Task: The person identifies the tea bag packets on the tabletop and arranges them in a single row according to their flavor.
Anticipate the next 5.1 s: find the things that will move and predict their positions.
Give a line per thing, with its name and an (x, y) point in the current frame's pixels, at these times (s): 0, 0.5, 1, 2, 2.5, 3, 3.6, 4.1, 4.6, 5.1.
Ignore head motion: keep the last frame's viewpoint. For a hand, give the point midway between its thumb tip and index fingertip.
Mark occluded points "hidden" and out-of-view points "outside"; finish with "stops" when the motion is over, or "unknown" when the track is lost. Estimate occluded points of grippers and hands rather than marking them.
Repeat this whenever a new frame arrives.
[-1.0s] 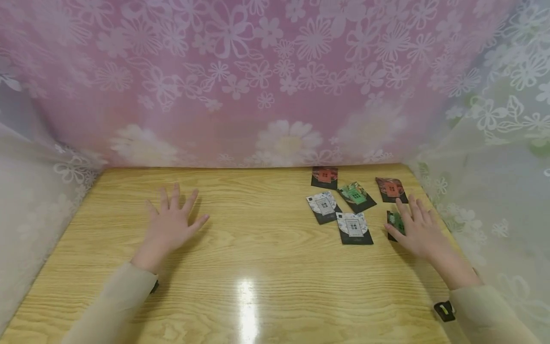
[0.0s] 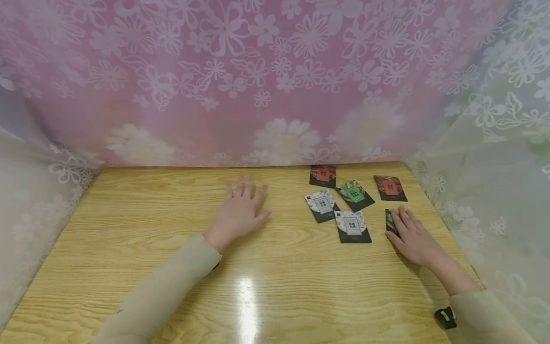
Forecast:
white and black tea packet: (322, 205) (322, 205) (324, 205) (306, 204) (278, 205) (244, 204) (207, 200) (206, 198) (193, 200) (179, 201)
left hand: (275, 198) (306, 203) (329, 207) (314, 207) (284, 210) (250, 208) (212, 203) (219, 202) (208, 201) (194, 204)

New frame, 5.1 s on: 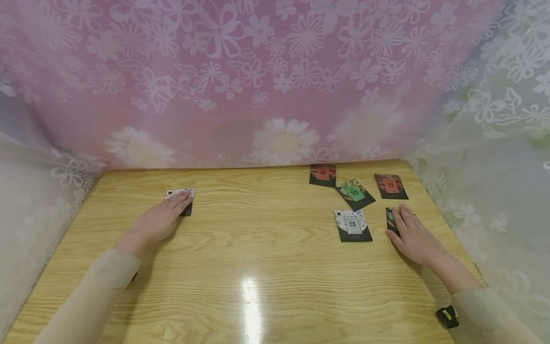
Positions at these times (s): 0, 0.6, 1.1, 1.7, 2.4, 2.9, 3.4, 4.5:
white and black tea packet: (353, 226) (353, 226) (353, 226) (353, 226) (353, 226) (354, 226) (341, 227) (278, 216)
left hand: (194, 205) (190, 206) (225, 204) (293, 204) (349, 221) (365, 231) (351, 234) (288, 219)

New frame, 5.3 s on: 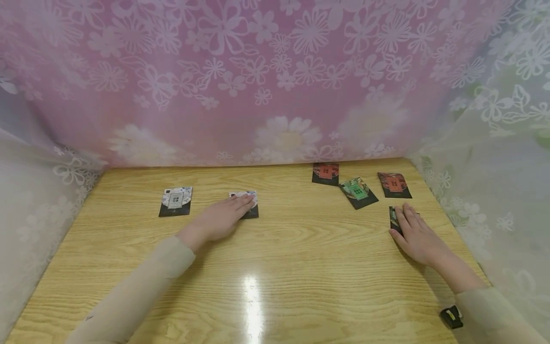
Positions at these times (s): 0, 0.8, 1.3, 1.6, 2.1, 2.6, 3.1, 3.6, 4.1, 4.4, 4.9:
white and black tea packet: (244, 204) (225, 201) (224, 200) stops
green and black tea packet: (405, 223) (405, 223) (405, 223) (405, 223) (405, 223) (401, 224) (380, 234) (346, 233) (309, 217) (287, 208) (266, 197)
left hand: (254, 207) (235, 202) stops
right hand: (396, 217) (396, 216) (396, 217) (396, 217) (396, 217) (393, 220) (372, 232) (340, 230) (305, 215) (283, 206) (261, 192)

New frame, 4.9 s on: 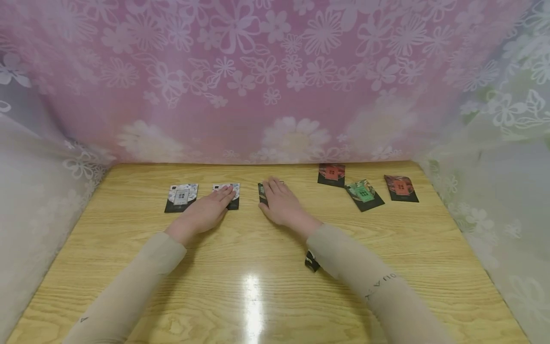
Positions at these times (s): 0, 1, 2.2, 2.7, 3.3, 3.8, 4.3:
green and black tea packet: (364, 195) (364, 195) (364, 195) (364, 195) (365, 196) (362, 200) (344, 209)
right hand: (267, 191) (271, 196) (280, 191) (326, 183) (365, 192) (363, 200) (347, 209)

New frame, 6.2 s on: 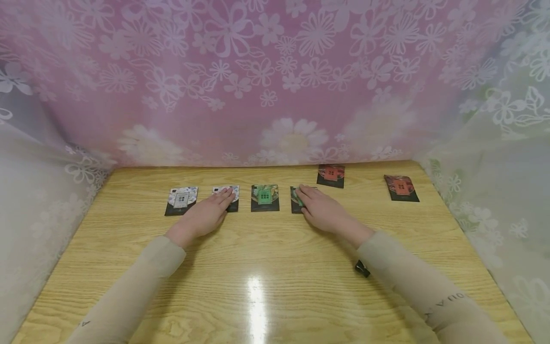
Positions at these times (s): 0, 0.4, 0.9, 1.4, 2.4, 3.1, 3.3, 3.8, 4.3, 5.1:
red and black tea packet: (331, 176) (331, 176) (331, 176) (333, 175) (348, 198) stops
red and black tea packet: (401, 188) (401, 188) (401, 188) (401, 188) (401, 188) (401, 188) (401, 188) (401, 189) (401, 188) (392, 199)
right hand: (305, 199) (304, 198) (325, 185) (332, 181) (347, 210) (352, 205) (366, 198) (392, 188) (396, 189) (387, 199)

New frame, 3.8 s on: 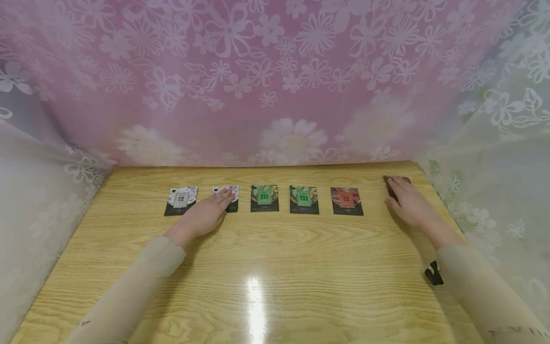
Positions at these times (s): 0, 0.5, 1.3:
red and black tea packet: (400, 189) (400, 189) (391, 199)
right hand: (391, 189) (395, 189) (386, 199)

